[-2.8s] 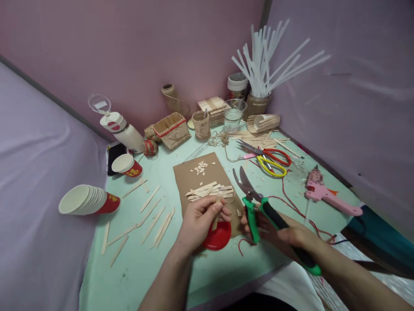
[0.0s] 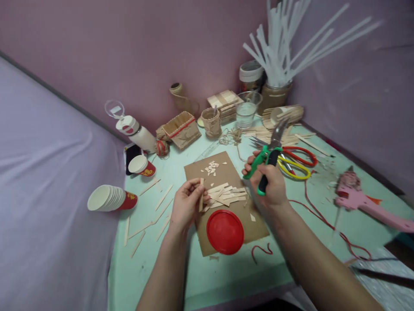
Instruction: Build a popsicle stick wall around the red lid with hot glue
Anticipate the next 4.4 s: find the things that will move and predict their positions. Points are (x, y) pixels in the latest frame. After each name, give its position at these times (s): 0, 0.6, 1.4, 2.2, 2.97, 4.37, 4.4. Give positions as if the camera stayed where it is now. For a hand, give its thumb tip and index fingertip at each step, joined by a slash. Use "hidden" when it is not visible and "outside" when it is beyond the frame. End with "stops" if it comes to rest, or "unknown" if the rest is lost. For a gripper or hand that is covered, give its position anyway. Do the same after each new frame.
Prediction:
green and black pruning shears: (268, 157) (258, 161) (258, 162) (260, 163) hidden (269, 184) (269, 184)
wooden popsicle sticks: (201, 195) (198, 193) (198, 185) hidden hidden hidden hidden
wooden popsicle stick: (164, 197) (164, 197) (164, 197) (165, 195) (171, 191) (196, 194) (196, 194)
left hand: (206, 184)/(202, 180) (201, 181)/(198, 183) (199, 181)/(196, 183) (159, 198)/(160, 200) (172, 182)/(169, 188) (193, 186)/(198, 185) (193, 186)/(198, 185)
right hand: (256, 165)/(257, 152) (252, 169)/(244, 158) (252, 173)/(250, 164) (254, 175)/(252, 165) unknown

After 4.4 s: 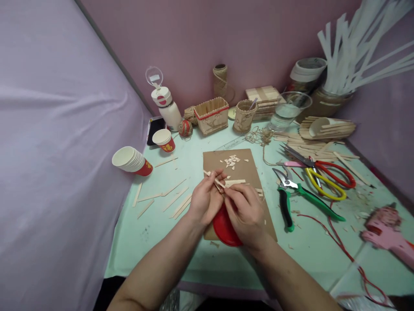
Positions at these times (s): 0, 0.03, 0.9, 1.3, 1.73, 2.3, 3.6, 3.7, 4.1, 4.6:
wooden popsicle stick: (215, 180) (215, 180) (202, 171) (208, 177) (212, 179) (214, 186) (220, 177) stops
left hand: (214, 170)/(220, 171) (214, 170)/(220, 171) (201, 164)/(206, 168) (202, 164)/(204, 172) (206, 166)/(207, 175) (202, 165)/(205, 176) (224, 174)/(220, 178) (225, 174)/(220, 178) (223, 174)/(220, 179) (223, 178)/(222, 180)
right hand: (229, 195)/(220, 191) (229, 195)/(220, 192) (224, 194)/(219, 191) (222, 196)/(221, 197) (222, 196)/(227, 201) (223, 195)/(224, 196) (234, 187)/(228, 185) (234, 187)/(228, 186) (234, 188)/(227, 187) (231, 191)/(225, 184)

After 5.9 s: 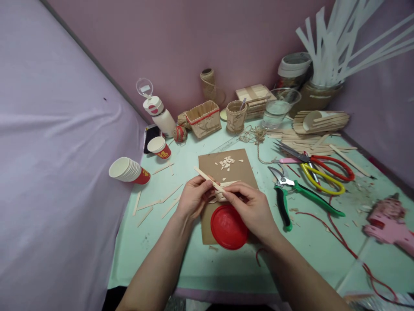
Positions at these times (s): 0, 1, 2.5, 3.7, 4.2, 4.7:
green and black pruning shears: (292, 189) hidden (297, 212) (272, 247) (271, 249) (276, 257)
wooden popsicle stick: (210, 180) (209, 183) (225, 202) (239, 211) (242, 214) (244, 218)
left hand: (214, 180)/(213, 182) (206, 176)/(207, 175) (230, 192)/(233, 196) (243, 218)/(250, 228) (242, 219)/(257, 225) (245, 223)/(259, 230)
right hand: (225, 191)/(220, 193) (223, 194)/(220, 200) (302, 234)/(281, 199) (297, 293)/(268, 224) (294, 293)/(275, 229) (302, 304)/(274, 234)

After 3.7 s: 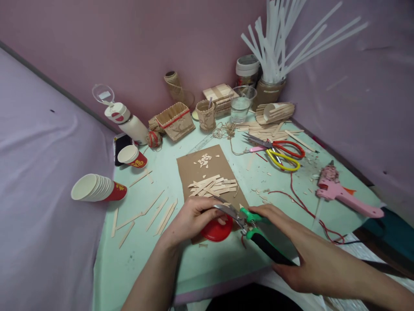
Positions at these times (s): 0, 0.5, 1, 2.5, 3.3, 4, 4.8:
green and black pruning shears: (251, 229) (252, 231) (257, 236) (288, 170) (251, 151) (247, 157) (247, 167)
wooden popsicle stick: (219, 204) (221, 206) (223, 209) (209, 186) (201, 182) hidden hidden
left hand: (222, 210)/(230, 218) (222, 211)/(236, 213) (225, 214)/(238, 217) (215, 188)/(217, 189) (198, 182)/(202, 182) (189, 179)/(190, 183) (139, 207)/(143, 210)
right hand: (274, 262)/(244, 209) (273, 263)/(251, 212) (280, 270)/(251, 217) (272, 190)/(268, 167) (242, 165)/(244, 155) (242, 170)/(241, 156) (245, 173)/(241, 158)

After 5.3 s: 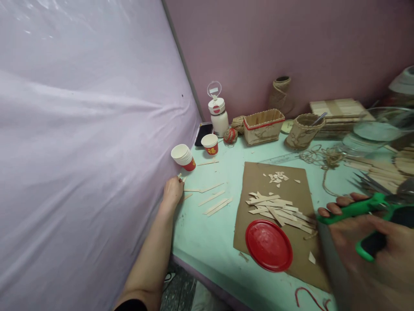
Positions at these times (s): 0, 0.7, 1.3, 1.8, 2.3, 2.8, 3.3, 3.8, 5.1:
green and black pruning shears: (378, 216) (363, 204) (349, 204) (353, 201) (351, 201) (358, 202) (357, 203) (347, 207) (327, 211)
wooden popsicle stick: (180, 178) (234, 182) (253, 183) (188, 171) (196, 174) (205, 178) (242, 183) (271, 196) (287, 225)
wooden popsicle stick: (213, 187) (213, 187) (213, 187) (213, 187) (217, 185) (215, 184) (258, 190) (286, 211) (288, 230)
left hand: (182, 182)/(183, 184) (242, 175)/(237, 176) (254, 170)/(254, 176) (190, 172)/(193, 173) (210, 186)/(211, 187) (216, 183)/(215, 184) (260, 189)/(253, 183) (289, 208)/(281, 204) (300, 223)/(293, 230)
right hand: (361, 219)/(366, 203) (345, 219)/(333, 194) (337, 222)/(325, 196) (338, 220)/(323, 195) (336, 218)/(326, 196) (343, 220)/(328, 195) (343, 222)/(326, 196) (334, 234)/(315, 196) (307, 243)/(304, 200)

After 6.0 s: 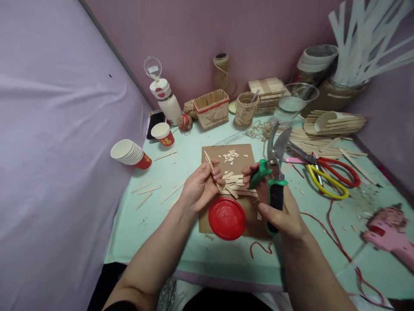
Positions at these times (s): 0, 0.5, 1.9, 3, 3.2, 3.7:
green and black pruning shears: (273, 175) (251, 190) (243, 193) stops
wooden popsicle stick: (213, 175) (211, 174) (208, 168) (214, 169) (215, 169) (210, 171)
left hand: (211, 163)/(217, 162) (203, 160)/(207, 161) (206, 161)/(214, 155) (215, 165)/(216, 166) (216, 166)/(217, 167) (210, 163)/(211, 165)
right hand: (258, 202)/(253, 169) (259, 222)/(235, 185) (247, 223)/(226, 188) (254, 225)/(230, 190) stops

